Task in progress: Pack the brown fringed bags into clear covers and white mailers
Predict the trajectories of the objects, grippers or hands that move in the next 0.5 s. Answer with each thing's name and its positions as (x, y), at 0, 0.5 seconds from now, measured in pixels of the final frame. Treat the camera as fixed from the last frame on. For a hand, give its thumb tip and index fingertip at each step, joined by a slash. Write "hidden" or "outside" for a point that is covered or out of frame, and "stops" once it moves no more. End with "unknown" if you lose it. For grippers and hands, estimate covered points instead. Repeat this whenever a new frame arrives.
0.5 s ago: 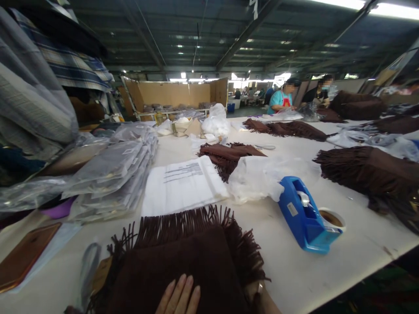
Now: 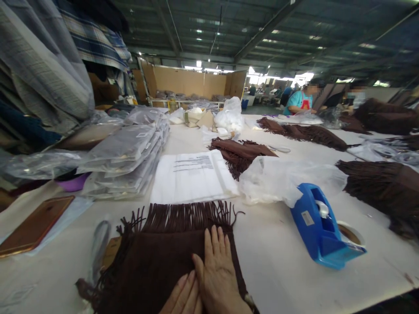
brown fringed bag: (169, 266) (179, 262)
left hand: (192, 309)/(201, 291) (182, 296)/(192, 281)
right hand: (195, 261)/(200, 235) (207, 256)/(202, 244)

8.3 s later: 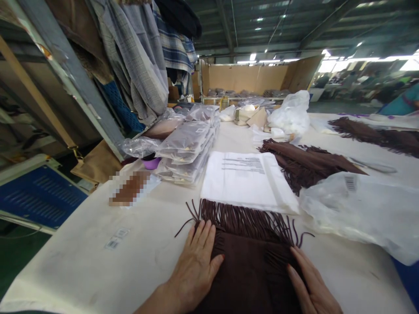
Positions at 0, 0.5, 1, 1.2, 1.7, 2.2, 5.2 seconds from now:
brown fringed bag: (245, 275) (244, 265) (245, 241) (245, 231) (251, 237) (265, 286) (256, 263)
left hand: (224, 256)/(219, 229) (195, 223)/(195, 229) (221, 207)/(229, 220) (230, 206)/(240, 212) (249, 239)/(270, 240) (230, 271)/(243, 246) (193, 248)/(197, 228)
right hand: (291, 272)/(291, 249) (303, 241)/(302, 254) (278, 221)/(270, 230) (267, 213)/(249, 220) (281, 244)/(261, 239) (345, 293)/(328, 267) unknown

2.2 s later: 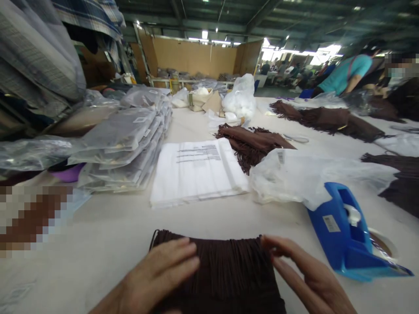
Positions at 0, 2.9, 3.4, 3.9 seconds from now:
brown fringed bag: (216, 279) (211, 255) (211, 255) (215, 253)
left hand: (176, 284)/(190, 251) (125, 280)/(132, 250) outside outside

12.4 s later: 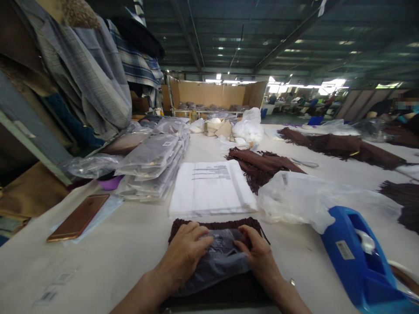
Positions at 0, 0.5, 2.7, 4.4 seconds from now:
white printed mailer: (211, 188) (211, 188) (211, 188) (207, 178)
left hand: (199, 248)/(210, 240) (198, 256)/(208, 241) (193, 210)/(197, 204) unknown
right hand: (239, 243)/(238, 231) (230, 246)/(222, 235) (266, 209)/(274, 222) (243, 200)/(241, 198)

